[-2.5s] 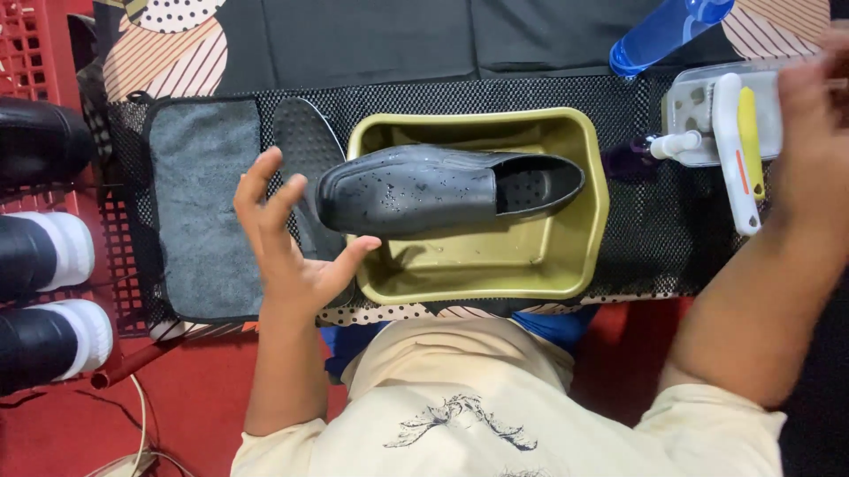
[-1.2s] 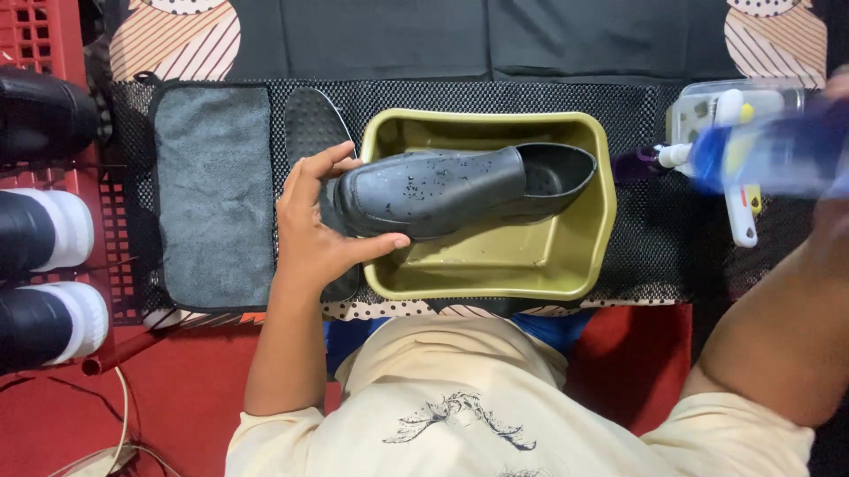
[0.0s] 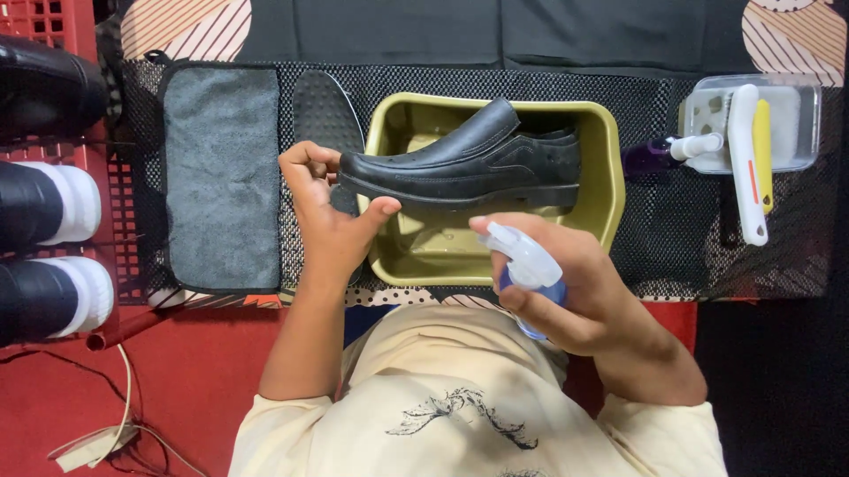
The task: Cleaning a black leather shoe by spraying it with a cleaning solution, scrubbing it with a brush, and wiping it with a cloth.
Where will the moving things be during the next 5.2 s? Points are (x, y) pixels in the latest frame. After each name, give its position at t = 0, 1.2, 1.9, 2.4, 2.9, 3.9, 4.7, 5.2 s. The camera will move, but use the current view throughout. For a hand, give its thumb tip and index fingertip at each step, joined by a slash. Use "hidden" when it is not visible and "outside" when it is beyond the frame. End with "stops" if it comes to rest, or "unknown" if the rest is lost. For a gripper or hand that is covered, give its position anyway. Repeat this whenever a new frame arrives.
black leather shoe: (462, 167) (465, 164) (470, 164) (476, 160) (479, 158) (479, 170) stops
blue spray bottle: (533, 281) (632, 271) hidden hidden (654, 28) stops
white scrub brush: (746, 163) (746, 163) (746, 163) hidden hidden (750, 149) (765, 146) (734, 156)
left hand: (396, 199)/(321, 155) (391, 197)/(336, 160) (400, 201)/(334, 151) (397, 199)/(350, 148) (395, 198)/(353, 146) (391, 203)/(353, 152) (390, 200)/(355, 152) (389, 200)/(363, 152)
right hand: (502, 289)/(485, 279) (610, 250)/(594, 243) unknown

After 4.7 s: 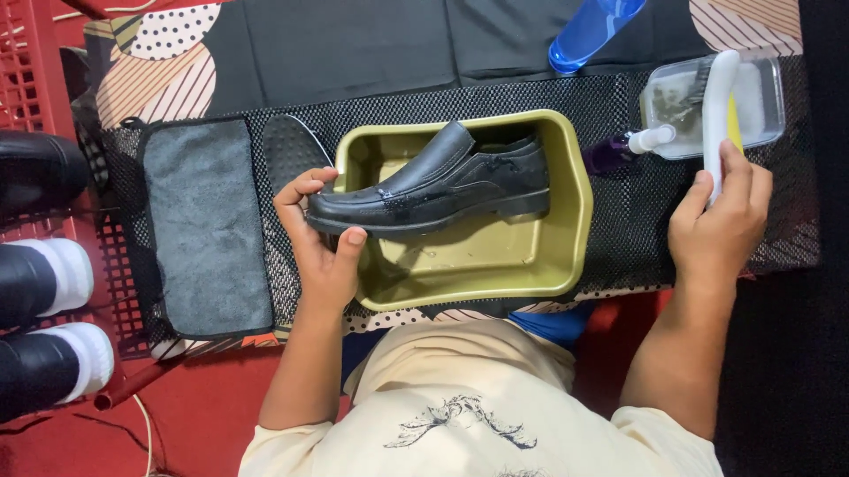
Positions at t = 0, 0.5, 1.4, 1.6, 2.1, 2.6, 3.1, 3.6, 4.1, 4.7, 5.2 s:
white scrub brush: (718, 126) (695, 137) (700, 146) (690, 139) (686, 139) (685, 142) (682, 149) (704, 152) (706, 138) (735, 132) (739, 136)
right hand: (703, 179)/(723, 146) (701, 186)/(709, 156) (722, 190)/(721, 159) (711, 187)/(713, 156) (711, 187)/(711, 155) (712, 188)/(712, 156) (715, 196)/(712, 164) (725, 198)/(726, 165) (729, 188)/(730, 156) (748, 189)/(761, 152) (751, 191)/(762, 155)

